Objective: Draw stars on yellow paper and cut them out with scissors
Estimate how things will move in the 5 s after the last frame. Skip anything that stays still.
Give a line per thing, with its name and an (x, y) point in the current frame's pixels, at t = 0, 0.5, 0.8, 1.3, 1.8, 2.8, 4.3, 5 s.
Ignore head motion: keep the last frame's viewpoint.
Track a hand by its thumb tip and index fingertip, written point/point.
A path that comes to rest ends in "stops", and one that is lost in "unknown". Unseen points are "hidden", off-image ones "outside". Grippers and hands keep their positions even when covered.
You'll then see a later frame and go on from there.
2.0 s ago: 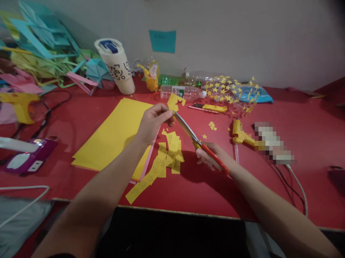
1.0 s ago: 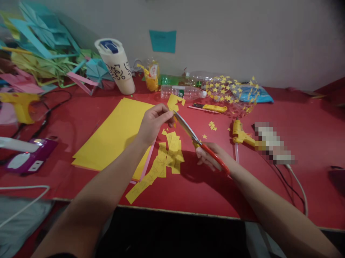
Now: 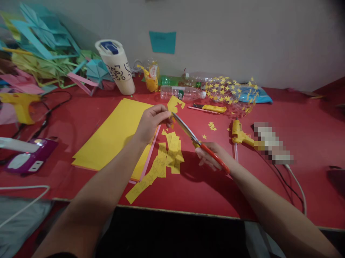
small yellow paper piece: (175, 104) (171, 105) (170, 106) (169, 107) (169, 107) (176, 108) (178, 113) (177, 115)
left hand: (172, 114)/(168, 118) (173, 115)/(170, 118) (175, 117)/(174, 118) (175, 118)/(175, 118) (175, 118)/(175, 118) (171, 111)/(169, 115) (172, 117)/(171, 121) (171, 118)/(169, 122)

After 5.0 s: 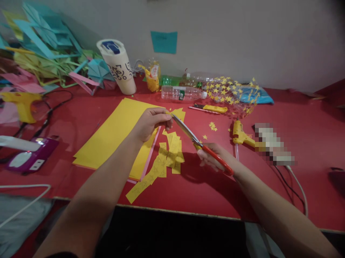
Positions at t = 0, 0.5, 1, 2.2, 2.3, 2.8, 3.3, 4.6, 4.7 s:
small yellow paper piece: (178, 115) (177, 115) (176, 115) (183, 108) (183, 108) (183, 108) (183, 108) (173, 135) (173, 135)
left hand: (172, 118)/(171, 122) (170, 120)/(169, 123) (171, 119)/(169, 123) (178, 119)/(174, 126) (178, 119)/(175, 126) (179, 119)/(175, 127) (179, 118)/(176, 127) (172, 114)/(169, 117) (174, 116)/(171, 120)
right hand: (189, 154)/(202, 158) (190, 154)/(203, 158) (189, 154)/(203, 158) (193, 150)/(202, 157) (194, 150)/(202, 158) (195, 147)/(202, 158) stops

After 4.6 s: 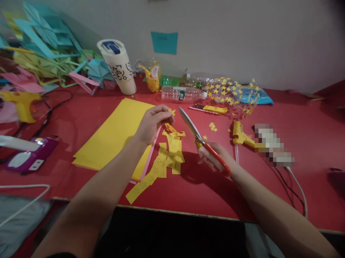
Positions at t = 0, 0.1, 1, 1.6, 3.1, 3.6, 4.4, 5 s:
red-handled scissors: (202, 141) (203, 139) (208, 135) (199, 143) (200, 144) (200, 144) (209, 133) (221, 126)
small yellow paper star: (172, 113) (174, 116) (198, 140) (178, 115) (174, 114) (173, 115) (175, 116) (206, 144)
left hand: (172, 114)/(169, 117) (174, 116)/(171, 121) (196, 143)/(193, 146) (177, 119)/(177, 122) (175, 120)/(175, 123) (175, 120)/(174, 124) (176, 120)/(174, 125) (198, 145)/(194, 146)
right hand: (193, 149)/(205, 157) (194, 147)/(203, 155) (195, 146)/(201, 150) (190, 154)/(202, 157) (197, 150)/(205, 159) (196, 151)/(203, 160) (198, 140)/(206, 150) (209, 127)/(215, 139)

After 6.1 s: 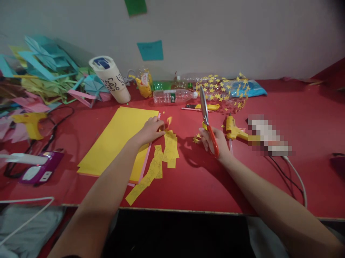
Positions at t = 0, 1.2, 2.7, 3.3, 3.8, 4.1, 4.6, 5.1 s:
red-handled scissors: (208, 125) (205, 125) (205, 127) (206, 126) (200, 134) (191, 138) (189, 141) (190, 141)
small yellow paper piece: (167, 122) (169, 115) stops
yellow paper strip with drawn stars: (170, 146) (170, 140) (186, 129) (186, 136) (171, 137) (152, 126) (149, 128) (148, 128)
left hand: (164, 132)/(162, 131) (171, 139)/(171, 135) (188, 141)/(182, 144) (193, 147)/(189, 146) (187, 136)/(181, 149) (167, 119)/(173, 126) (165, 118)/(170, 133) (167, 118)/(171, 134)
right hand: (195, 127)/(204, 138) (193, 129)/(204, 139) (191, 137)/(201, 143) (193, 140)/(202, 145) (186, 142)/(197, 148) (183, 147)/(194, 151) (180, 150)/(195, 154) (181, 151)/(193, 156)

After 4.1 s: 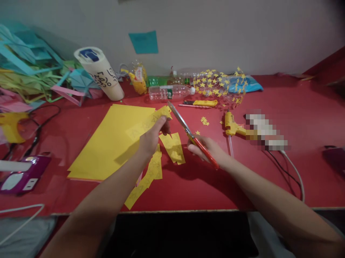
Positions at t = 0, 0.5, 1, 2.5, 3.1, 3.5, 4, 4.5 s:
red-handled scissors: (191, 136) (189, 139) (190, 139) (190, 139) (189, 139) (194, 133) (198, 129) (194, 137)
yellow paper strip with drawn stars: (149, 124) (147, 127) (147, 127) (146, 127) (146, 126) (152, 113) (159, 114) (159, 125)
left hand: (165, 116)/(172, 124) (163, 115)/(169, 131) (165, 116)/(170, 133) (164, 117)/(168, 132) (165, 116)/(169, 133) (146, 105)/(149, 103) (157, 110)/(153, 114) (166, 116)/(164, 126)
right hand: (183, 146)/(194, 149) (180, 150)/(196, 153) (181, 150)/(194, 154) (180, 149)/(193, 153) (180, 149)/(194, 153) (184, 140)/(198, 147) (191, 135)/(201, 145) (185, 146)/(198, 149)

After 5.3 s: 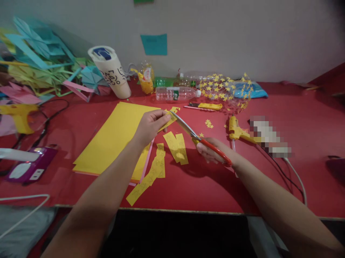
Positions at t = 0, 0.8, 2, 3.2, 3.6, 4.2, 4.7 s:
yellow paper strip with drawn stars: (167, 122) (173, 132) (163, 128) (151, 109) (148, 108) (146, 104) (146, 102)
left hand: (172, 117)/(169, 124) (174, 119)/(164, 128) (172, 117)/(168, 122) (177, 110)/(178, 124) (170, 110)/(169, 124) (168, 113)/(168, 122) (169, 115)/(168, 125)

